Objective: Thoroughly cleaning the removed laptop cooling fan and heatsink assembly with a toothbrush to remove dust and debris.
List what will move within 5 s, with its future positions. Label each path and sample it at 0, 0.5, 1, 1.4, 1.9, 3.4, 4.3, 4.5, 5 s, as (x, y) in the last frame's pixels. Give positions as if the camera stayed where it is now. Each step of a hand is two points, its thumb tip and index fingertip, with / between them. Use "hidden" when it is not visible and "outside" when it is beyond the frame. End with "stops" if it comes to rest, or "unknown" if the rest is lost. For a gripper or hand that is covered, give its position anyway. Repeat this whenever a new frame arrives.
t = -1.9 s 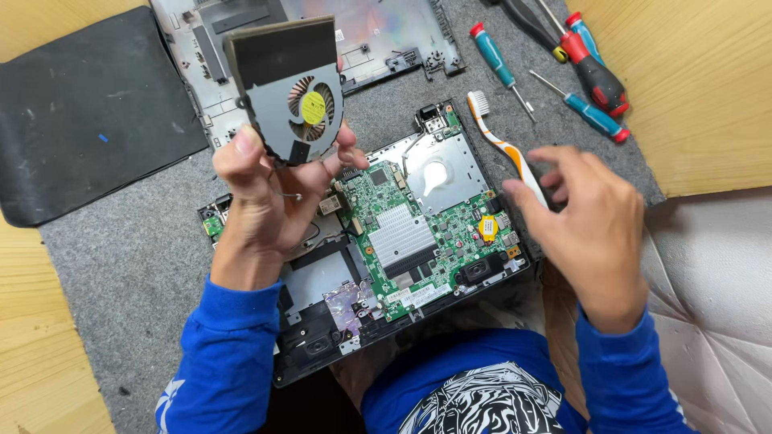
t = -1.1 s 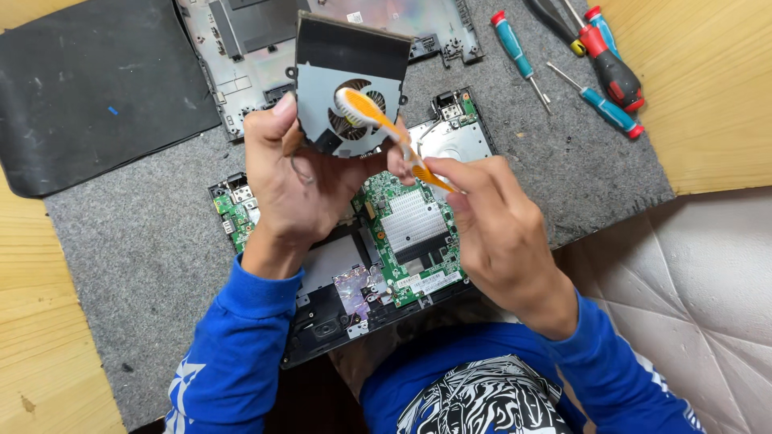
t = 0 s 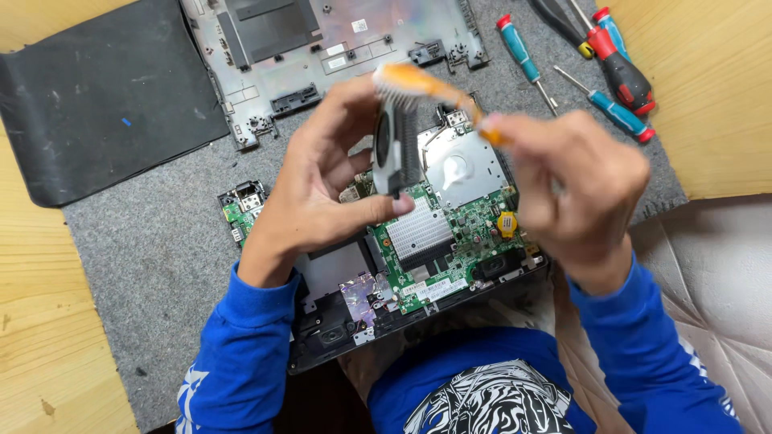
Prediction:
laptop cooling fan with heatsink: (394, 142) (404, 146) (401, 137) (395, 133) (388, 133) (350, 140) (384, 169) (373, 165) (368, 166)
orange and white toothbrush: (468, 108) (514, 178) (515, 118) (536, 80) (410, 77) (441, 183) (481, 220) (476, 226) (494, 199)
left hand: (409, 203)/(397, 91) (410, 213)/(411, 95) (385, 187)/(404, 88) (381, 174)/(388, 87) (383, 180)/(397, 72) (358, 177)/(375, 99) (374, 190)/(418, 125) (359, 198)/(408, 121) (350, 200)/(393, 118)
right hand: (518, 129)/(491, 126) (579, 180)/(542, 184) (554, 128)/(543, 109) (562, 108)/(548, 116) (409, 125)/(443, 151) (465, 195)/(454, 188) (497, 233)/(483, 221) (496, 238)/(489, 226) (513, 207)/(500, 197)

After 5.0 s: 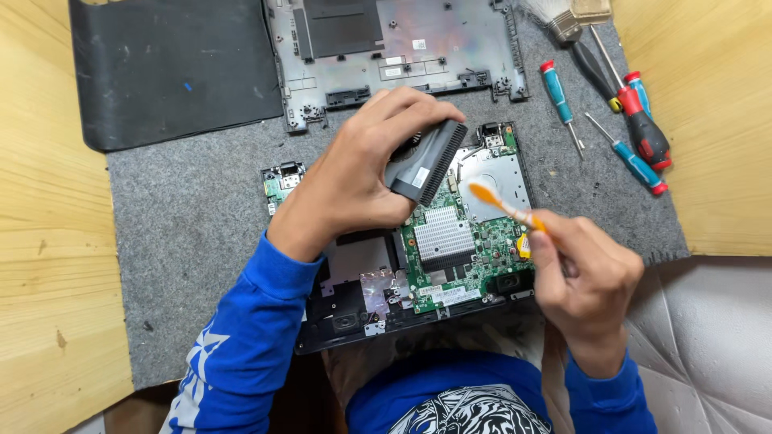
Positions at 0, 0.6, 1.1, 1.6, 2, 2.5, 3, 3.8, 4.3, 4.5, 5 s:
laptop cooling fan with heatsink: (426, 162) (429, 157) (450, 153) (440, 152) (435, 147) (423, 138) (446, 151) (454, 155) (484, 137) (479, 100) (438, 109)
orange and white toothbrush: (523, 217) (571, 187) (488, 214) (459, 235) (460, 233) (453, 246) (481, 216) (503, 202) (599, 138) (590, 108) (489, 143)
left hand: (400, 190)/(460, 122) (406, 190)/(466, 118) (402, 178)/(475, 102) (407, 144)/(470, 97) (391, 146)/(467, 86) (374, 149)/(455, 78) (431, 134)/(449, 117) (433, 134)/(469, 113) (448, 114)/(484, 89) (411, 84)/(419, 77) (432, 123)/(442, 83)
right hand: (541, 226)/(529, 216) (580, 197)/(571, 188) (501, 233)/(496, 202) (469, 259)/(466, 218) (470, 259)/(465, 218) (464, 274)/(458, 234) (497, 219)/(484, 198) (509, 216)/(500, 196) (506, 165)/(520, 157) (498, 134)/(517, 131) (513, 153)/(499, 166)

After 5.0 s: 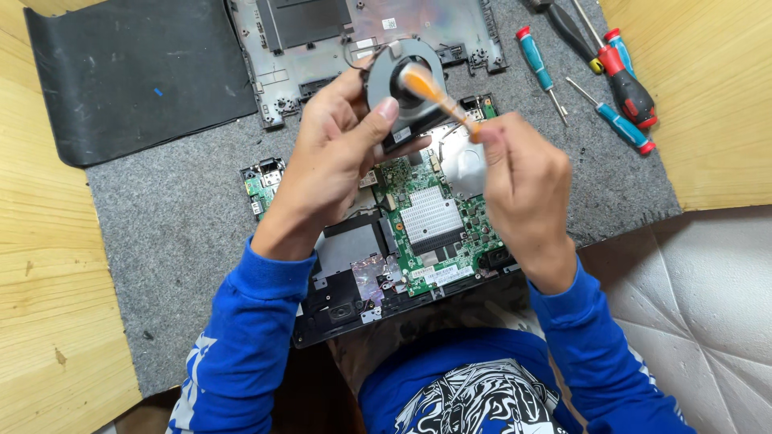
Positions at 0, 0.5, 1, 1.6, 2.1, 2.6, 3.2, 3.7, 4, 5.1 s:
laptop cooling fan with heatsink: (407, 92) (426, 97) (417, 111) (398, 107) (421, 123) (423, 130) (402, 103) (401, 94) (394, 83) (383, 89)
orange and white toothbrush: (464, 121) (459, 130) (459, 131) (460, 153) (472, 145) (456, 184) (432, 170) (453, 167) (455, 163) (432, 129)
left hand: (400, 106)/(409, 64) (375, 78)/(417, 30) (388, 112)/(395, 20) (380, 116)/(401, 43) (396, 117)/(443, 93) (382, 113)/(442, 124) (345, 76)/(431, 52) (355, 94)/(409, 31) (407, 139)/(387, 17) (392, 139)/(364, 33)
right hand: (488, 128)/(477, 143) (480, 145)/(468, 150) (474, 153)/(448, 171) (478, 177)/(462, 203) (486, 170)/(470, 181) (477, 190)/(468, 191) (452, 168)/(456, 167) (465, 168)/(466, 180) (473, 162)/(460, 175) (445, 129)/(460, 134)

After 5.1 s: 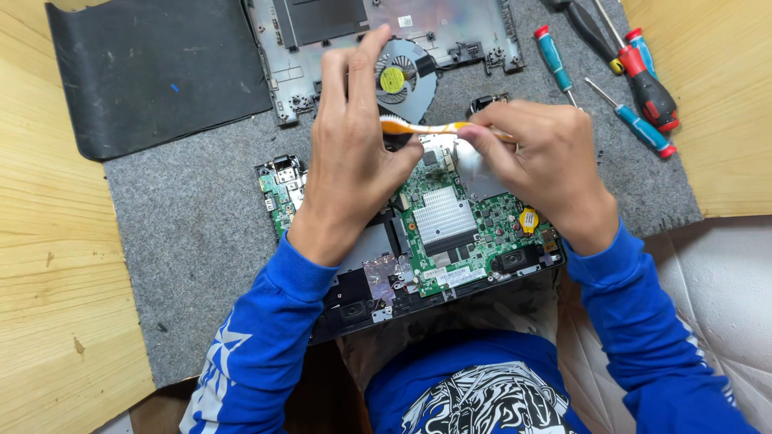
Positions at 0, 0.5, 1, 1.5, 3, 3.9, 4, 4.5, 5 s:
laptop cooling fan with heatsink: (402, 87) (398, 85) (398, 83) (411, 88) (417, 78) (427, 76) (431, 79) (448, 90) (412, 86)
orange and white toothbrush: (449, 128) (504, 56) (452, 118) (503, 67) (511, 72) (493, 92) (515, 67) (523, 54) (474, 30)
left hand: (409, 138)/(385, 30) (404, 130)/(379, 27) (404, 132)/(380, 27) (420, 133)/(387, 30) (399, 90)/(403, 81) (386, 92)/(421, 74) (405, 91)/(425, 81) (426, 108)/(447, 84) (421, 132)/(386, 36)
right hand: (463, 128)/(477, 134) (517, 60)/(526, 81) (467, 122)/(477, 129) (516, 72)/(521, 92) (526, 86)/(515, 111) (505, 99)/(497, 125) (528, 77)/(517, 109) (472, 92)/(481, 71) (438, 67)/(441, 53)

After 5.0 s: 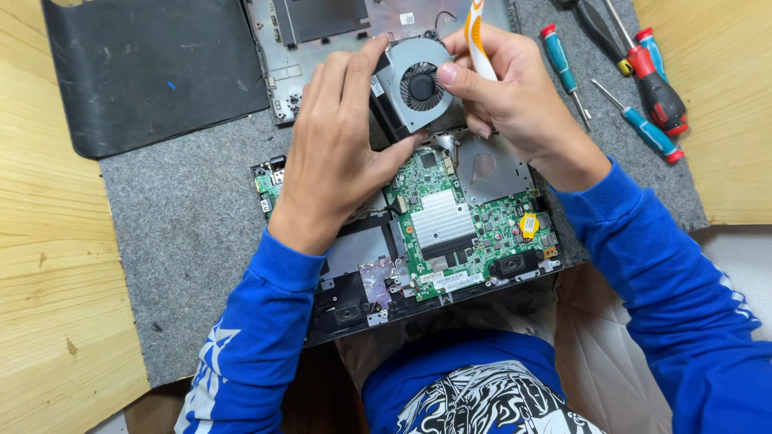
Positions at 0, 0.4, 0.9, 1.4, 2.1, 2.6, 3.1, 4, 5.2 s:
laptop cooling fan with heatsink: (410, 88) (356, 59) (382, 74) (393, 76) (414, 89) (405, 79) (321, 43) (343, 46) (372, 50)
orange and white toothbrush: (475, 30) (432, 79) (446, 52) (425, 106) (449, 54) (470, 36) (442, 52) (437, 72) (425, 87)
left hand: (420, 135)/(383, 36) (372, 100)/(323, 1) (393, 118)/(355, 24) (397, 124)/(371, 29) (453, 140)/(388, 42) (388, 90)/(393, 88) (342, 60)/(326, 36) (362, 70)/(341, 31) (379, 83)/(367, 62)
right hand: (438, 69)/(441, 54) (450, 80)/(455, 100) (464, 56)/(469, 69) (439, 102)/(444, 109) (442, 91)/(450, 91) (458, 68)/(445, 56) (453, 62)/(456, 71) (449, 78)/(457, 91) (438, 94)/(442, 100)

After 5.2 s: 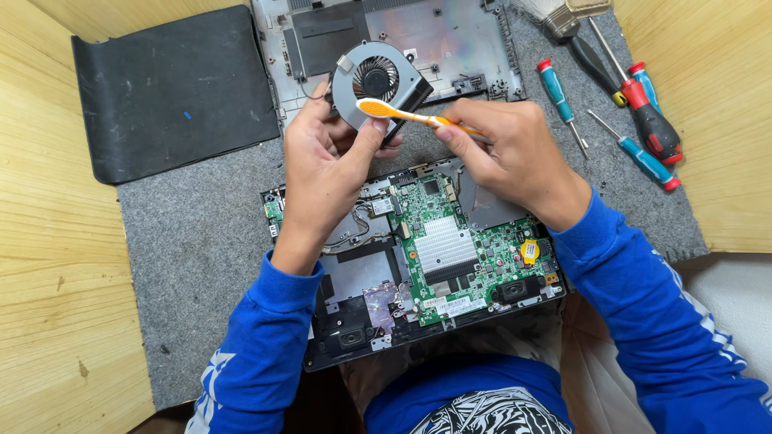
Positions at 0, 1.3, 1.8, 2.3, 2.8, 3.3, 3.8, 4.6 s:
laptop cooling fan with heatsink: (379, 89) (360, 77) (339, 72) (296, 54) (288, 62) (319, 73) (327, 74) (355, 80)
orange and white toothbrush: (428, 121) (434, 122) (442, 97) (459, 90) (489, 66) (468, 100) (437, 126) (477, 100)
left hand: (385, 119)/(374, 99) (360, 107)/(356, 85) (332, 93)/(342, 81) (294, 83)/(308, 67) (308, 89)/(291, 55) (341, 101)/(320, 66) (349, 104)/(334, 77) (372, 108)/(349, 68)
right hand: (441, 128)/(444, 132) (445, 128)/(453, 134) (457, 107)/(472, 117) (473, 97)/(475, 97) (501, 73)/(499, 78) (480, 103)/(480, 107) (452, 126)/(453, 122) (488, 102)/(494, 107)

